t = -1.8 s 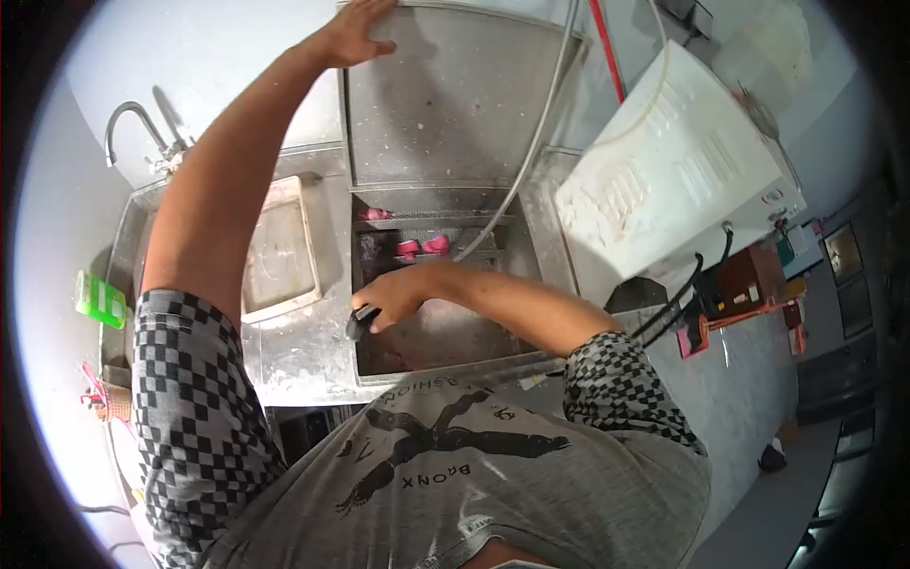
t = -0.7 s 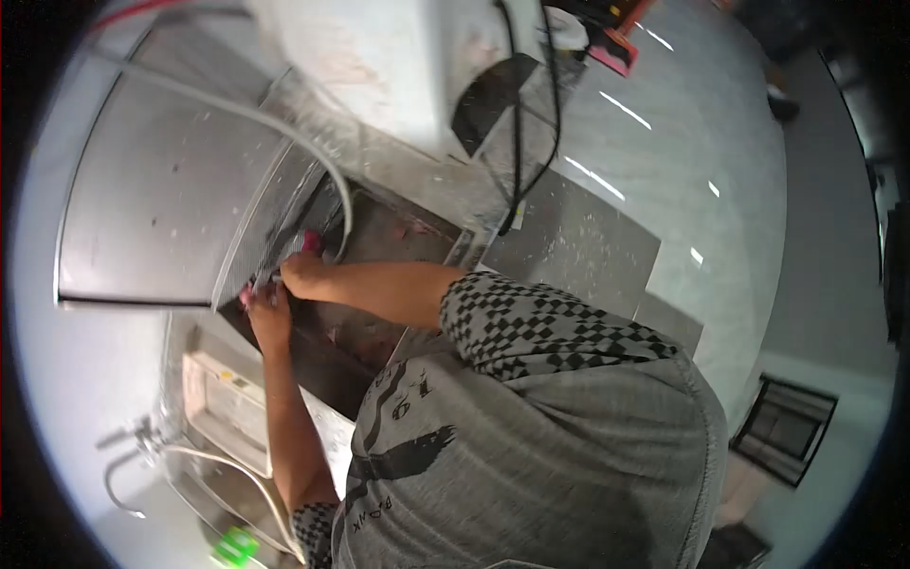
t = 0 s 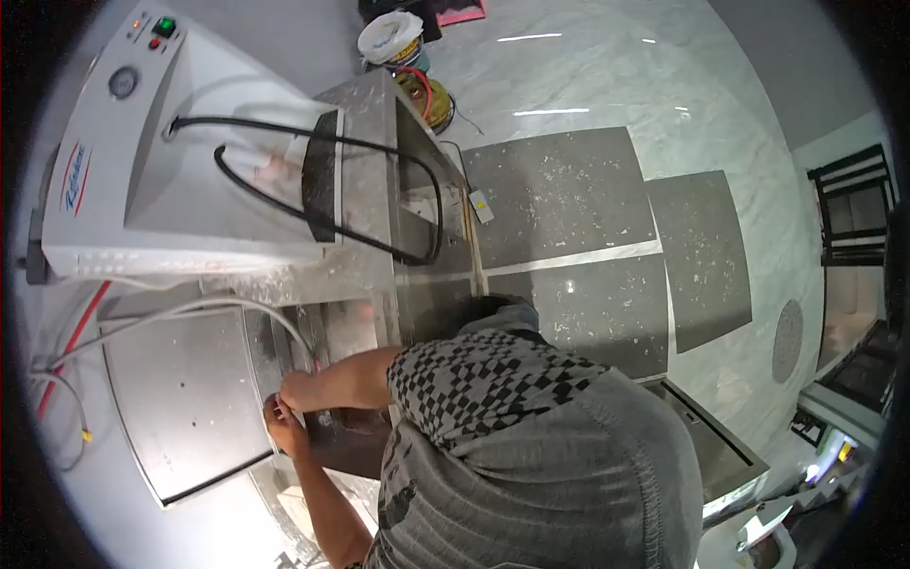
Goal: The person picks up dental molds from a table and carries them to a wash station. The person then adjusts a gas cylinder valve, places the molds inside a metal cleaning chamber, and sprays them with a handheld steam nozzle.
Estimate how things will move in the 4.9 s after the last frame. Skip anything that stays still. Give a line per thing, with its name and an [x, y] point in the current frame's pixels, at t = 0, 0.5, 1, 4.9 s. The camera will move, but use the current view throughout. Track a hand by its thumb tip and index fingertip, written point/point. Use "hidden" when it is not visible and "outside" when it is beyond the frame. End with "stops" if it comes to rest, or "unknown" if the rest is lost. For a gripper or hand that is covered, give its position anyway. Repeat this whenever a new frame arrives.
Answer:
black handheld spray nozzle with hose: hidden hidden [299, 408] [259, 299]
left hand: [277, 394]/[278, 396] [294, 402]/[281, 404] [284, 417]/[291, 425] unknown
right hand: [295, 401]/[294, 396] [295, 402]/[297, 397] [311, 396]/[310, 387] [480, 339]/[452, 339]

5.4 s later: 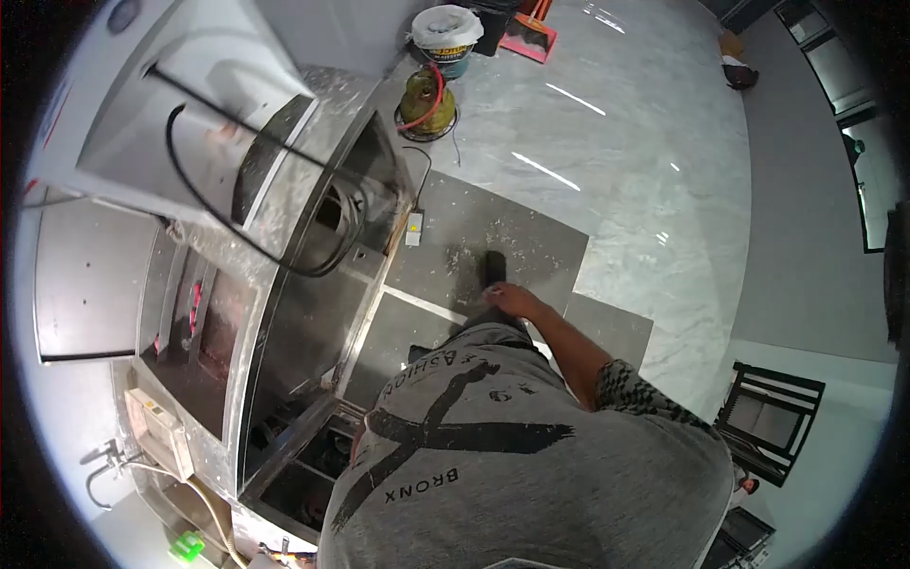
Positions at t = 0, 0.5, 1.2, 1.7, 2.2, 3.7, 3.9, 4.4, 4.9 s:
gas regulator with red hose: [431, 65] [431, 65] [431, 65] [429, 66] [425, 86] [425, 87] [428, 97] [424, 90] [419, 87]
right hand: [482, 294]/[491, 291] [586, 175]/[580, 178] [490, 76]/[488, 83] [425, 66]/[425, 69] [421, 95]/[425, 86] [422, 90]/[419, 89] [426, 99]/[420, 96] [417, 84]/[416, 85] [421, 79]/[417, 80]

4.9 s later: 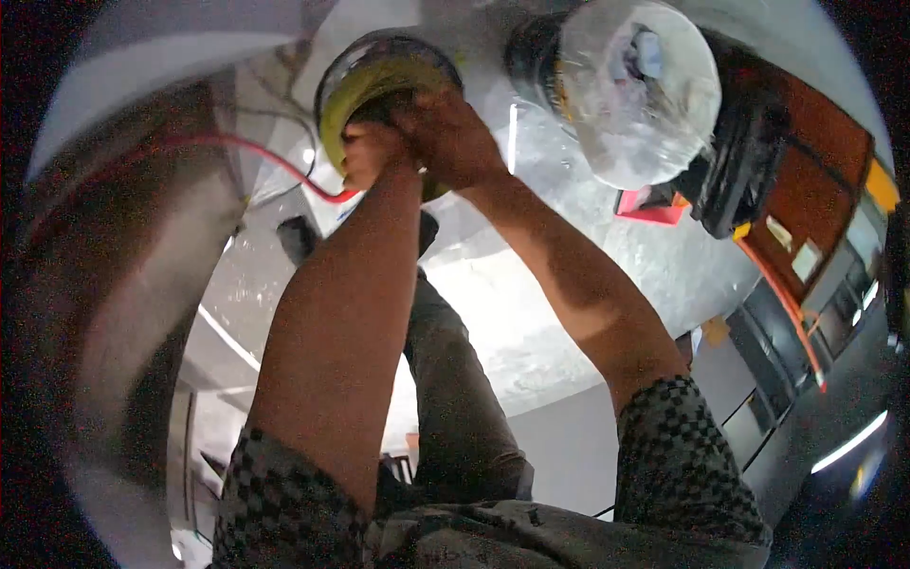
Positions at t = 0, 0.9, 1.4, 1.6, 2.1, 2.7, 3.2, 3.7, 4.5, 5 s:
gas regulator with red hose: [397, 138] [400, 131] [403, 138] [404, 152] [400, 161] [403, 142] [436, 222] [436, 222] hidden hidden
left hand: [354, 123]/[362, 141] [368, 125]/[352, 133] [364, 122]/[359, 134] [354, 126]/[362, 145] [312, 312]/[309, 300] [303, 381]/[284, 371] [283, 413]/[277, 404] [274, 454]/[268, 439] [139, 433]/[144, 428] [114, 470]/[114, 465]
right hand: [420, 135]/[420, 115] [436, 138]/[415, 118] [422, 134]/[398, 114] [432, 162]/[424, 128] [410, 218]/[426, 183] [374, 138]/[402, 102] [442, 391]/[452, 381] [434, 444]/[436, 432] unknown

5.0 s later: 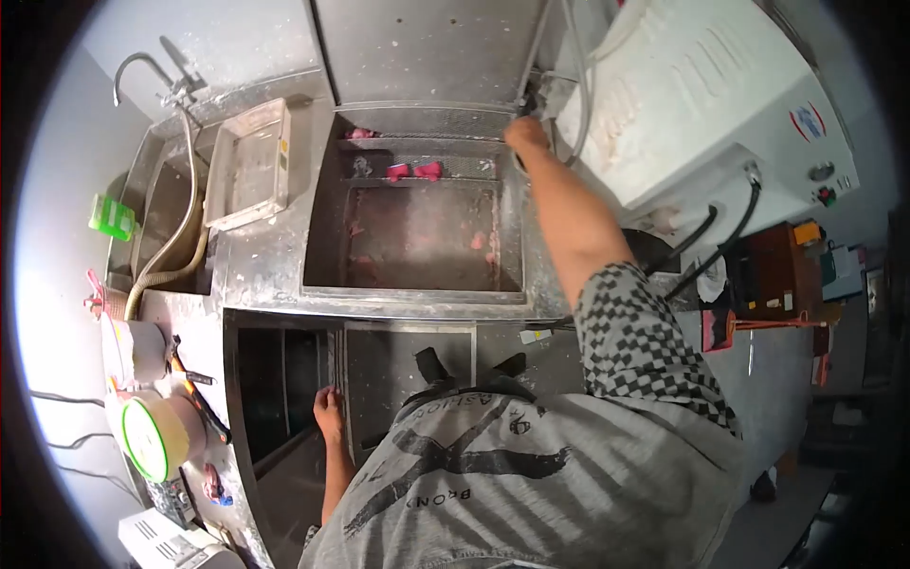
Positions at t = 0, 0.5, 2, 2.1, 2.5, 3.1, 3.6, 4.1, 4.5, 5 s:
black handheld spray nozzle with hose: [528, 108] [455, 170] hidden [437, 132] [420, 134] [418, 139] [418, 139] [417, 137] [423, 138] [431, 141]
left hand: [330, 388]/[334, 386] [450, 173]/[456, 147] unknown
right hand: [509, 124]/[517, 124] [454, 183]/[474, 177] unknown

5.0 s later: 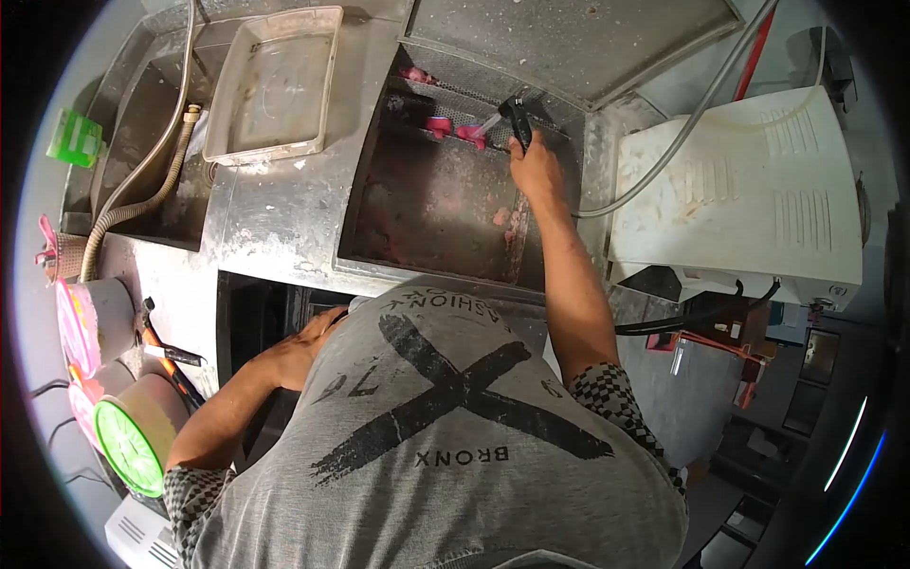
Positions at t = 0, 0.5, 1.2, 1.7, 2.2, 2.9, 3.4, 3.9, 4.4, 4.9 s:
black handheld spray nozzle with hose: [518, 121] [510, 121] [497, 113] [511, 112] [513, 114] [522, 112] [513, 110] [515, 119] [528, 118] [552, 128]
right hand: [515, 138]/[534, 137] [509, 140]/[528, 137] [492, 130]/[510, 126] [506, 129]/[521, 126] [507, 131]/[523, 128] [516, 128]/[532, 126] [507, 128]/[522, 130] [511, 136]/[524, 134] [522, 136]/[535, 132] [547, 146]/[564, 142]

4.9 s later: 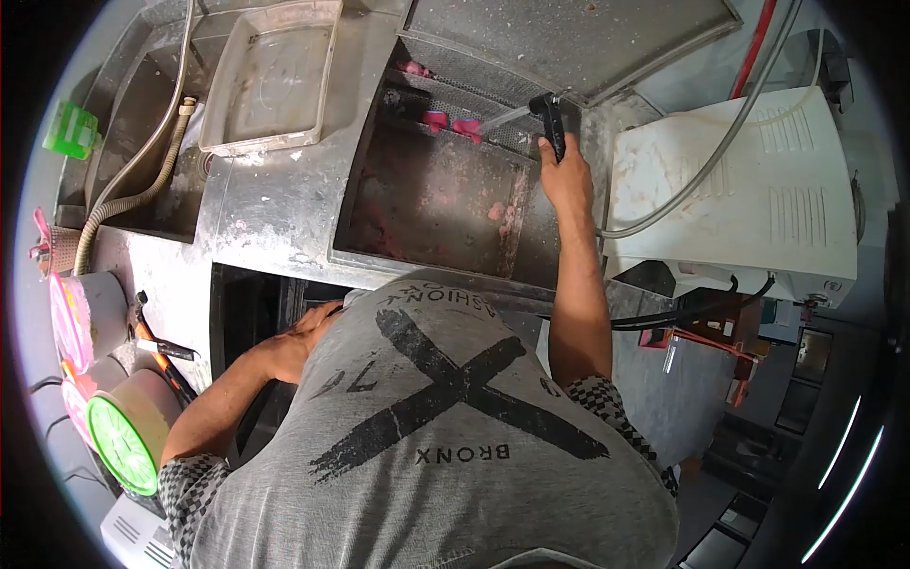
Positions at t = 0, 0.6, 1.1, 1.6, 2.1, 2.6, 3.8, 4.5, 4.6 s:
right hand: [544, 140]/[561, 136] [537, 136]/[553, 132] [539, 134]/[559, 127] [533, 134]/[548, 132] [533, 136]/[547, 135] [532, 134]/[546, 136] [530, 133]/[543, 129] [538, 134]/[550, 135] [538, 134]/[551, 134]

